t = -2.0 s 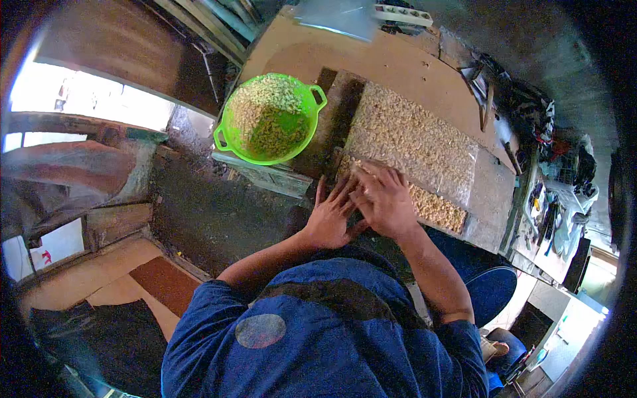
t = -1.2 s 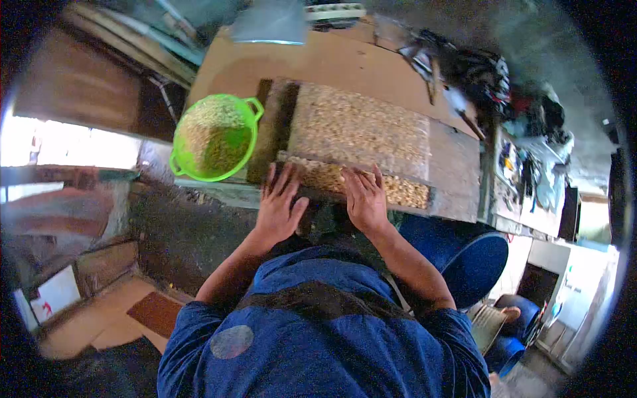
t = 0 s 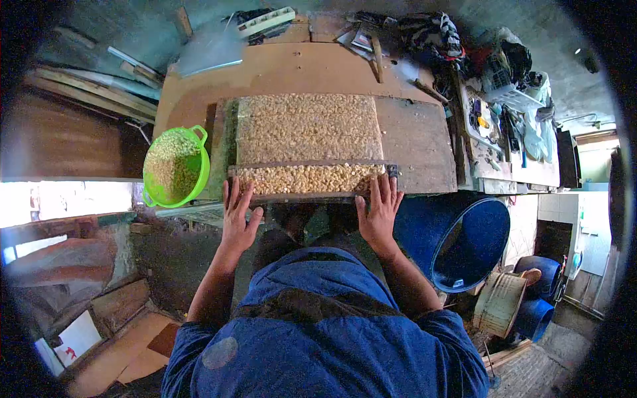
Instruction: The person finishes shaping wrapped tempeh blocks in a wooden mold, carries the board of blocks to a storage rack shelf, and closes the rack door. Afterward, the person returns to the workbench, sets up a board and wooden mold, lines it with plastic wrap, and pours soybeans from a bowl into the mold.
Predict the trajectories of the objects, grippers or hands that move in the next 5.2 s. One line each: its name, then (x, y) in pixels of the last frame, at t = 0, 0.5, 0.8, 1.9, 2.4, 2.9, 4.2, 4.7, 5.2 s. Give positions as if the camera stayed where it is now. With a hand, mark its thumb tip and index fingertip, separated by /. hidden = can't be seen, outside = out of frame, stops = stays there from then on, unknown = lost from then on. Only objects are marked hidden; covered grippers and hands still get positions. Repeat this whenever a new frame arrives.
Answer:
right hand: (358, 198)/(375, 178) (391, 186)/(404, 171) (408, 178)/(409, 169) (409, 170)/(412, 168) (397, 139)/(398, 138) (387, 131)/(387, 127) (364, 201)/(378, 179) (359, 196)/(383, 168) (369, 193)/(384, 172)

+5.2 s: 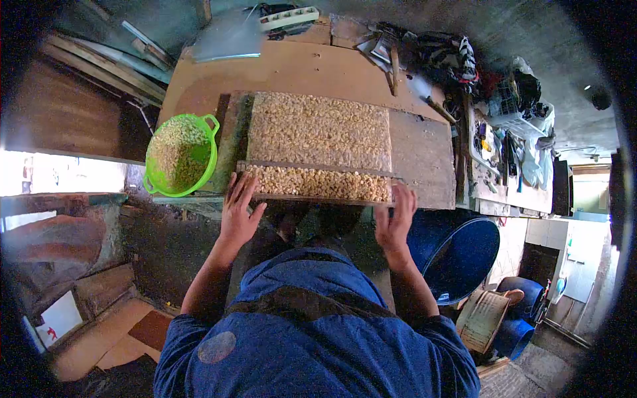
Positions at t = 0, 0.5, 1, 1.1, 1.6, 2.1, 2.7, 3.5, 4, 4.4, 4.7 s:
clear plastic wrap sheet: (318, 183) (319, 183) (319, 182) (319, 182) (318, 183) (316, 182) (318, 181) (326, 183) (330, 183) stops
left hand: (262, 204)/(254, 176) (258, 201)/(254, 177) (247, 185)/(251, 176) (247, 182)/(250, 173) (250, 179)/(251, 167) (247, 178)/(249, 166) (281, 202)/(277, 178) (283, 215)/(268, 188) (273, 209)/(260, 180) (274, 203)/(260, 171) (275, 202)/(260, 171)
right hand: (377, 203)/(393, 185) (369, 212)/(387, 189) (393, 195)/(391, 185) (393, 192)/(392, 182) (381, 198)/(391, 183) (359, 204)/(365, 183) (345, 211)/(350, 189) (246, 199)/(241, 168) (270, 172)/(271, 148) (274, 164)/(277, 143) (273, 164)/(277, 144)

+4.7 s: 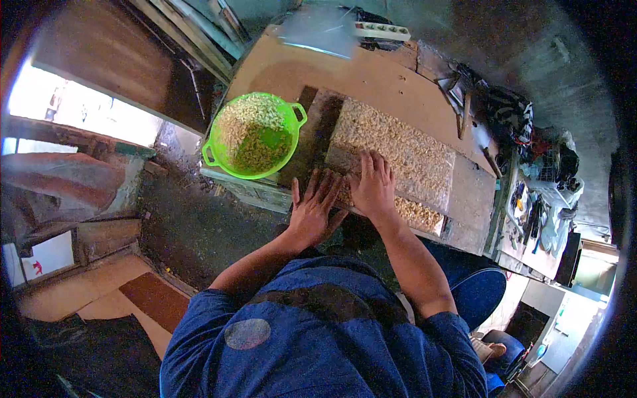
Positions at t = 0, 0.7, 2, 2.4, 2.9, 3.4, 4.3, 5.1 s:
clear plastic wrap sheet: (400, 209) (399, 209) (397, 208) (391, 205) (379, 202) stops
left hand: (345, 212)/(339, 179) (342, 207)/(331, 173) (368, 205)/(376, 194) (352, 197)/(355, 166) (333, 197)/(331, 178) (337, 193)/(341, 175) (329, 195)/(322, 190) (325, 184)/(324, 176)
right hand: (353, 175)/(363, 157) (356, 190)/(352, 181) (433, 232)/(435, 218) (417, 223)/(424, 205) (406, 216)/(408, 203) (407, 222)/(402, 212) (419, 225)/(427, 207) (421, 226)/(419, 216)

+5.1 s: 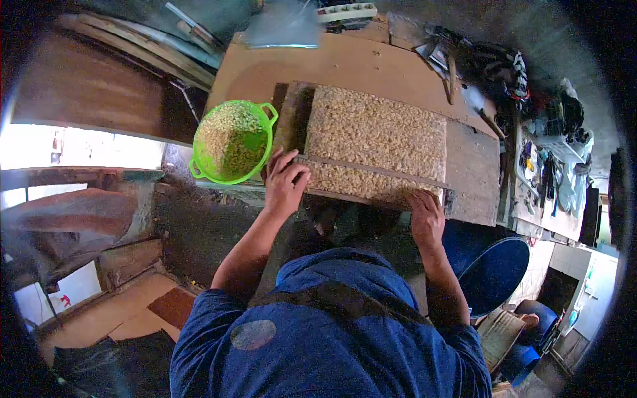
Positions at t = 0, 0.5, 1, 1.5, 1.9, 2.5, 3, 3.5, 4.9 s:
clear plastic wrap sheet: (367, 184) (386, 188) (387, 188) (388, 188) (387, 188) (385, 188) (385, 188) (378, 187) (369, 185)
left hand: (307, 176)/(304, 168) (359, 193)/(365, 177) (357, 187)/(359, 163) (358, 188)/(361, 167) (355, 186)/(359, 172) (351, 184)/(353, 179) (339, 187)/(342, 173) (322, 180)/(321, 161) (300, 183)/(302, 175)
right hand: (417, 203)/(412, 193) (430, 209)/(431, 196) (440, 208)/(445, 200) (437, 212)/(442, 193) (433, 201)/(435, 185) (439, 201)/(442, 188) (426, 205)/(436, 190) (423, 203)/(425, 192) (417, 204)/(416, 193)

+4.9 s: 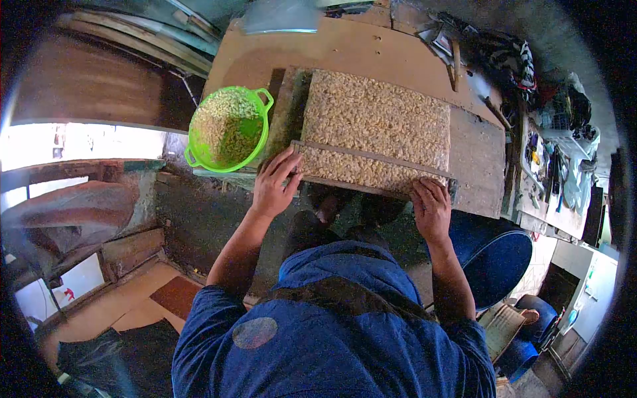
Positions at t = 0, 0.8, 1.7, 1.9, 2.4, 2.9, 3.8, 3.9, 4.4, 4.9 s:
clear plastic wrap sheet: (368, 172) (364, 171) (376, 173) (380, 173) (377, 172) (377, 172) (379, 173) (378, 173) (380, 171) (387, 175)
left hand: (297, 170)/(298, 161) (402, 215)/(416, 193) (431, 216)/(420, 197) (431, 212)/(426, 191) (422, 214)/(423, 194) (424, 212)/(431, 188) (430, 206)/(433, 180) (428, 206)/(434, 181) (413, 216)/(413, 201) (358, 177)/(363, 161)
right hand: (419, 193)/(417, 181) (432, 219)/(438, 202) (445, 188)/(446, 177) (445, 188)/(448, 172) (446, 183)/(447, 170) (447, 185)/(447, 170) (445, 196)/(446, 186) (444, 199)/(445, 188) (433, 201)/(437, 186) (417, 199)/(414, 185)

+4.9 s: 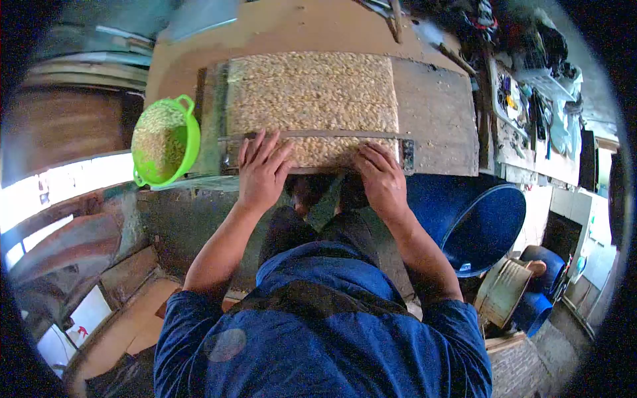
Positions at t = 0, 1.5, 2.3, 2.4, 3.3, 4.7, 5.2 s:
small wooden toothpick: hidden hidden hidden hidden (429, 94) (357, 170) (410, 188)
left hand: (289, 161)/(290, 143) (318, 193)/(322, 163) (315, 191)/(319, 159) (315, 191)/(319, 159) (314, 191)/(320, 162) (313, 192)/(312, 157) (358, 197)/(365, 164)
right hand: (363, 171)/(355, 156) (444, 145)/(447, 136) (436, 69)/(439, 67) (438, 70)/(438, 66) (435, 97)/(437, 95) (363, 179)/(365, 172) (414, 197)/(418, 193)

